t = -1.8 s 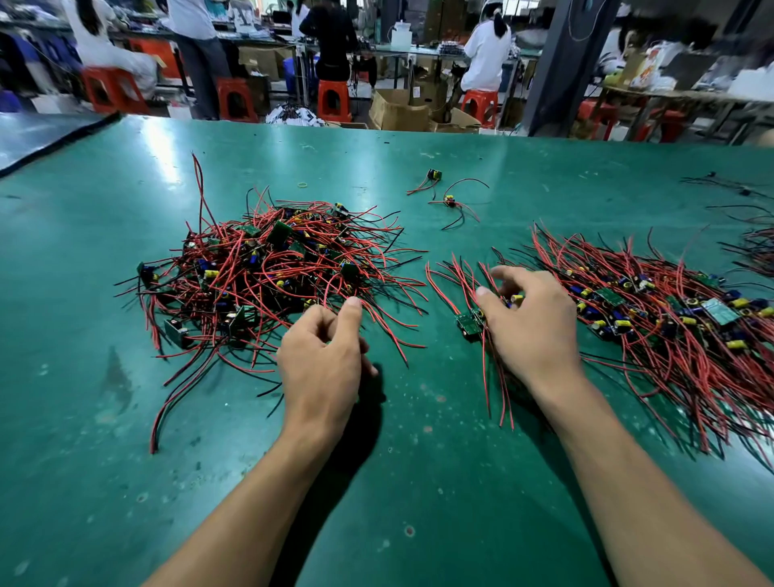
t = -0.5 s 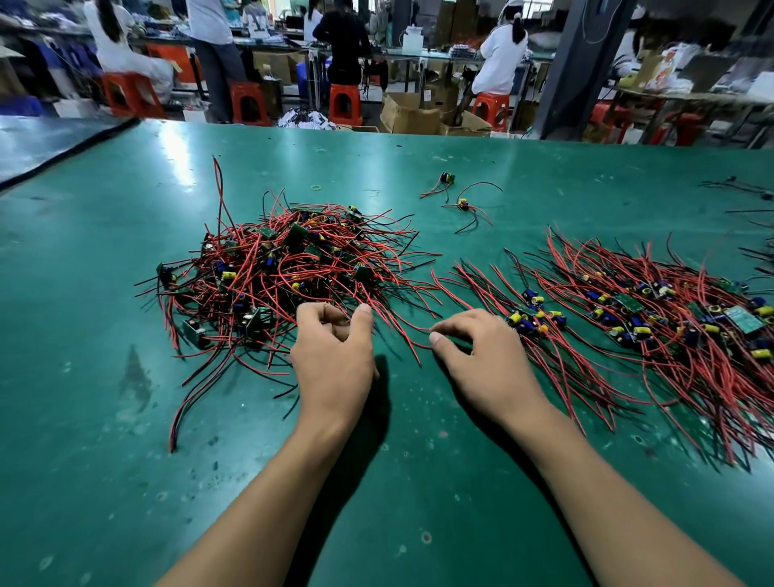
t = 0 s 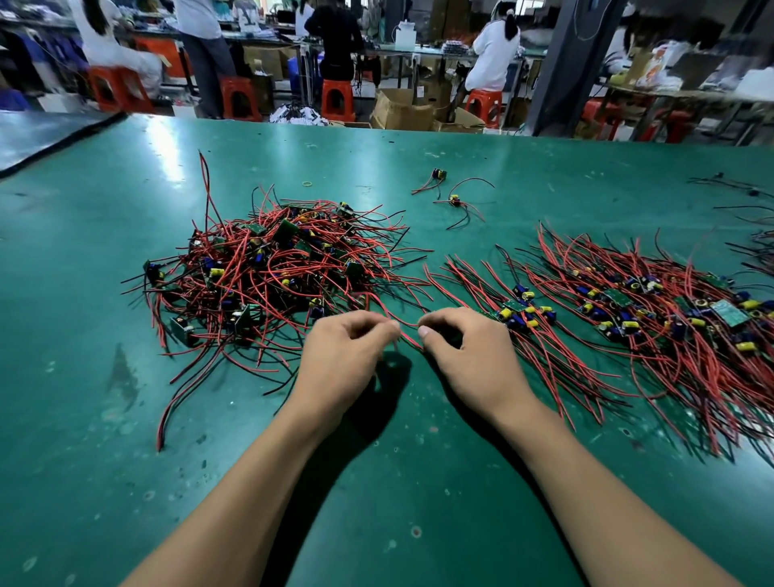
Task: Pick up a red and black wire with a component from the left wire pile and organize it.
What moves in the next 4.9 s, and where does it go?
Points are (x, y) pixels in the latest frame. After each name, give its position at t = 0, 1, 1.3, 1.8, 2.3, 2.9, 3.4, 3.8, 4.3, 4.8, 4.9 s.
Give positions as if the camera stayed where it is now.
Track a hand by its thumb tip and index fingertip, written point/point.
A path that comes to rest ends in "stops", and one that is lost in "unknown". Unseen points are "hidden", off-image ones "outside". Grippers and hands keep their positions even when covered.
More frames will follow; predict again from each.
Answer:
red and black wire with circuit board: hidden (400, 295) (374, 306) (411, 327) (427, 338) (437, 352) (428, 359) (420, 358) (426, 370) stops
left hand: (396, 323)/(399, 333) (403, 323)/(398, 299) (396, 304)/(395, 295) (427, 336)/(417, 342) (437, 356)/(450, 350) (433, 346)/(441, 349) (429, 346)/(433, 349) (418, 342)/(424, 352) (429, 356)/(437, 363) stops
right hand: (420, 329)/(418, 317) (418, 310)/(413, 306) (414, 317)/(413, 316) (414, 363)/(386, 317) (418, 311)/(414, 322) (428, 307)/(424, 321) (416, 324)/(418, 330) (413, 328)/(406, 328) (426, 308)/(440, 320) (443, 289)/(464, 304) (457, 283)/(477, 298)

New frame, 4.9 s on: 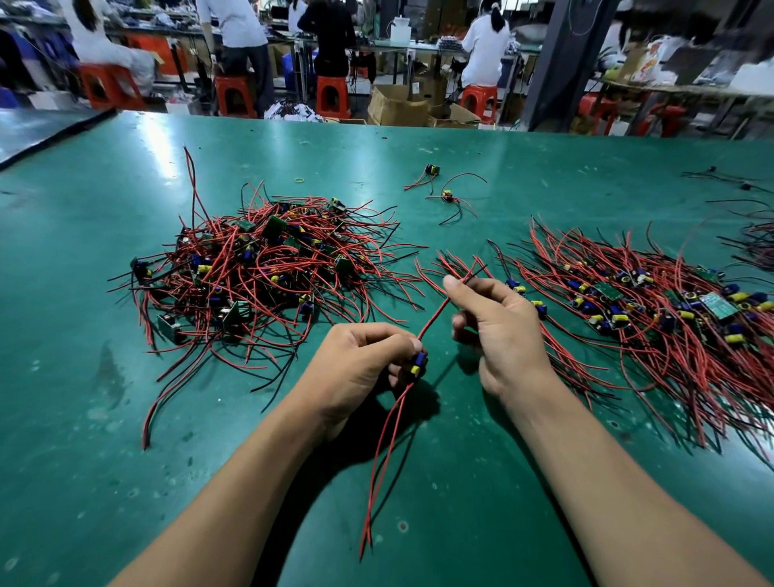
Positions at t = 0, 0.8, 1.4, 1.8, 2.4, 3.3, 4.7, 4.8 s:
red and black wire with circuit board: (417, 364) (415, 365) (402, 352) (403, 349) (407, 354) (401, 353) (388, 285) (391, 285)
left hand: (418, 351)/(427, 360) (415, 348)/(423, 355) (409, 334)/(419, 343) (410, 331)/(418, 343) (411, 336)/(419, 347) (406, 336)/(416, 344) (382, 295)/(381, 294) (385, 296)/(384, 293)
right hand: (448, 276)/(468, 291) (470, 261)/(456, 280) (412, 310)/(410, 305) (424, 288)/(432, 293) (475, 262)/(485, 281) (475, 262)/(474, 276) (404, 290)/(395, 283) (414, 284)/(395, 283)

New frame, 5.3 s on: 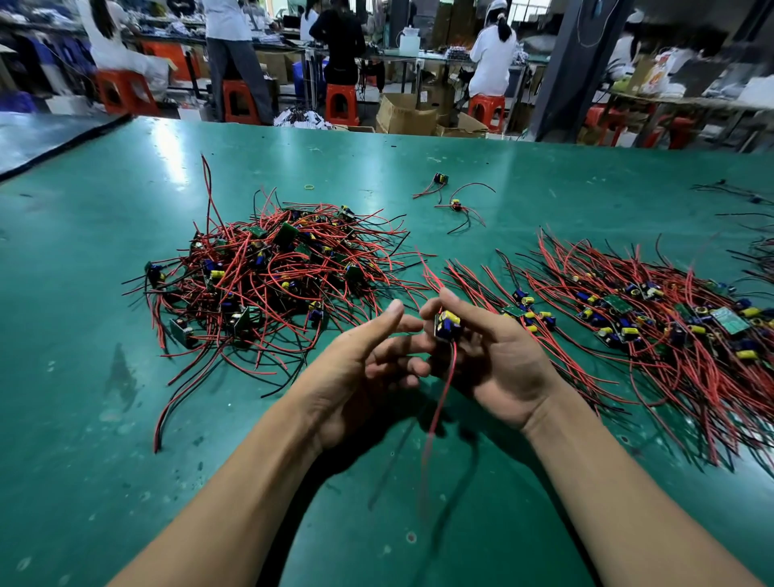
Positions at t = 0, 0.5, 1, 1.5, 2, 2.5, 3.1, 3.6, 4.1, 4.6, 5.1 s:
red and black wire with circuit board: (447, 326) (440, 350) (428, 360) (410, 364) (415, 367) (406, 359) (410, 364) (415, 370) (419, 371) (418, 368) (429, 336)
left hand: (409, 308)/(431, 321) (439, 356)/(432, 333) (424, 347)/(430, 349) (422, 346)/(423, 356) (416, 343)/(423, 351) (412, 336)/(419, 347) (415, 339)/(416, 354) (426, 351)/(430, 361) (426, 353)/(429, 360) (422, 338)/(429, 350) (368, 291)/(420, 307)
right hand: (437, 295)/(420, 314) (416, 317)/(411, 322) (415, 323)/(423, 335) (445, 292)/(469, 307) (490, 278)/(479, 287) (412, 330)/(411, 329) (410, 322)/(408, 337) (468, 284)/(472, 297) (482, 280)/(476, 294) (495, 266)/(464, 292) (399, 336)/(414, 309)

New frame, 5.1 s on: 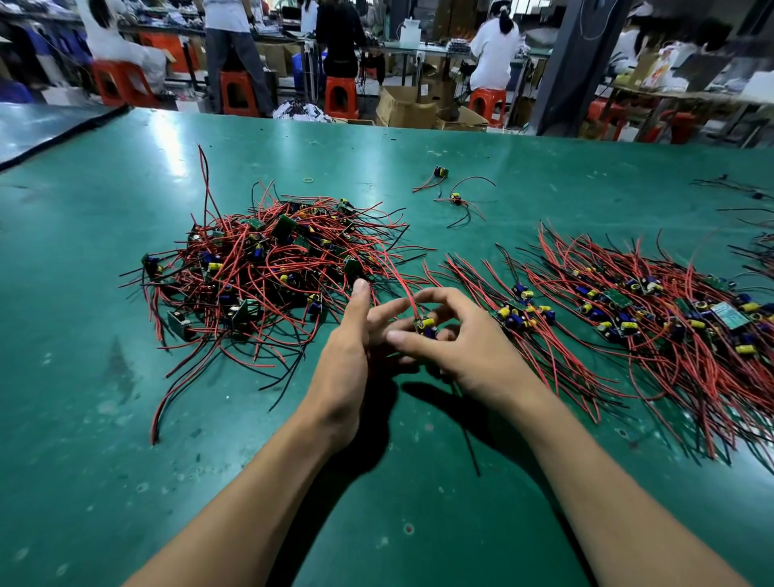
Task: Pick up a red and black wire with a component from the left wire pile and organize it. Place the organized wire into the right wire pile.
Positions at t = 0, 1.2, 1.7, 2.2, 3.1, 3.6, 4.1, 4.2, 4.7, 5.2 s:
red and black wire with circuit board: (427, 328) (495, 315) stops
red and black wire with circuit board: (314, 305) hidden (338, 320) (412, 323) (411, 320) (406, 339) (406, 351) (406, 350) (403, 355) (406, 361)
left hand: (366, 283)/(419, 300) (329, 330)/(341, 310) (331, 332)/(336, 309) (411, 347)/(412, 341) (397, 297)/(421, 311) (408, 324)/(417, 340) (410, 334)/(421, 340) (408, 331)/(421, 339) (407, 331)/(421, 343) (411, 337)/(422, 358)
right hand: (397, 329)/(413, 302) (431, 325)/(433, 324) (419, 331)/(419, 333) (423, 344)/(396, 312) (413, 299)/(393, 311) (404, 312)/(396, 318) (415, 309)/(419, 311) (410, 316)/(413, 315) (404, 323)/(402, 319) (439, 289)/(445, 301)

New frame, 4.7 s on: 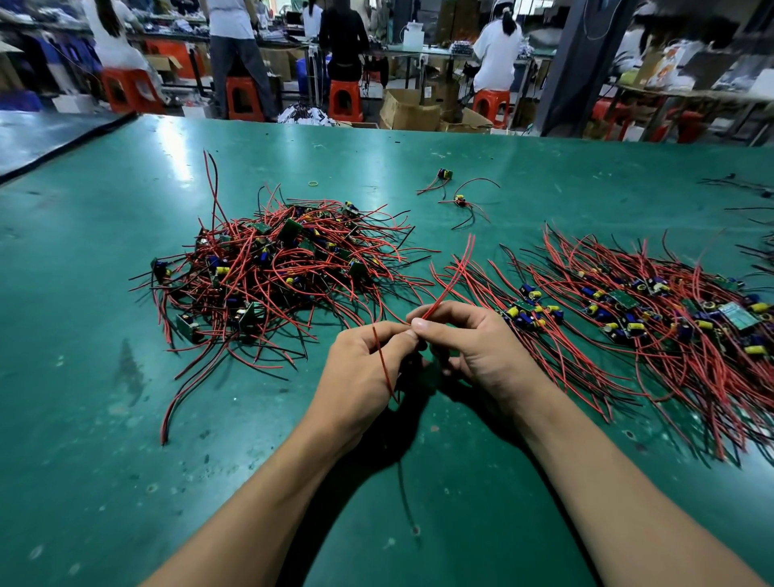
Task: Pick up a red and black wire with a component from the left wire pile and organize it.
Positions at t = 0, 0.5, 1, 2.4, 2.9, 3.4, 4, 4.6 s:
red and black wire with circuit board: (410, 357) (412, 363) (409, 361) (400, 330) (397, 310) (452, 279) (432, 343) (420, 359)
left hand: (414, 333)/(427, 345) (417, 339)/(428, 360) (419, 343)/(423, 365) (401, 316)/(407, 310) (405, 306)/(388, 286) (416, 327)/(412, 310) (429, 324)/(424, 347) (427, 332)/(435, 348)
right hand: (410, 325)/(408, 322) (445, 291)/(451, 303) (469, 283)/(483, 288) (428, 325)/(423, 322) (392, 321)/(388, 341) (456, 281)/(440, 306) (415, 321)/(411, 334) (414, 328)/(400, 323)

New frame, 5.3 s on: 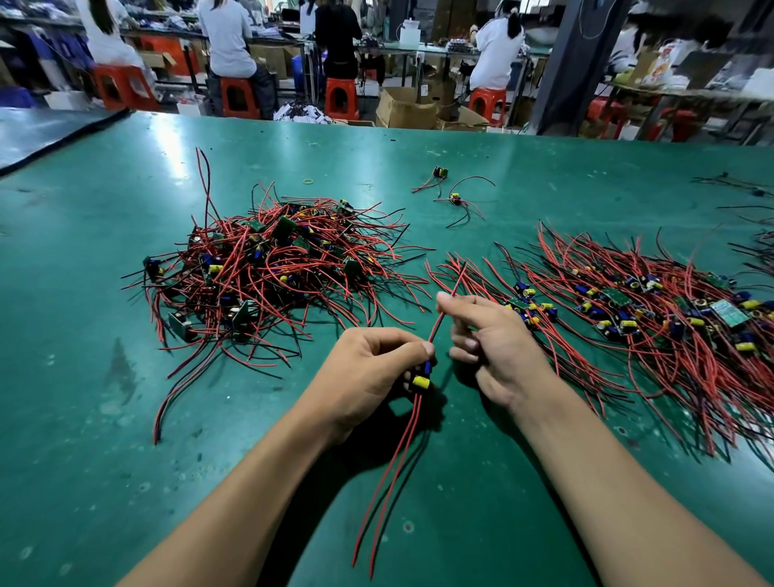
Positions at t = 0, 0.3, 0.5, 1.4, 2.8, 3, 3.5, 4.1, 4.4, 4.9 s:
red and black wire with circuit board: (421, 375) (420, 381) (418, 377) (412, 376) (415, 384) (419, 387) (420, 365) (422, 383) (421, 380) (410, 337)
left hand: (430, 349)/(436, 362) (436, 358)/(441, 372) (434, 356)/(438, 369) (424, 349)/(428, 363) (434, 361)/(436, 377) (436, 364)/(439, 380) (413, 312)/(439, 350) (459, 394)/(448, 359) (443, 378)/(442, 349) (406, 312)/(407, 315)
right hand: (434, 296)/(448, 309) (451, 284)/(457, 307) (466, 278)/(474, 301) (468, 262)/(455, 293) (472, 272)/(491, 296) (472, 271)/(485, 293) (488, 256)/(500, 275) (463, 279)/(471, 273) (472, 277)/(476, 274) (423, 290)/(438, 304)

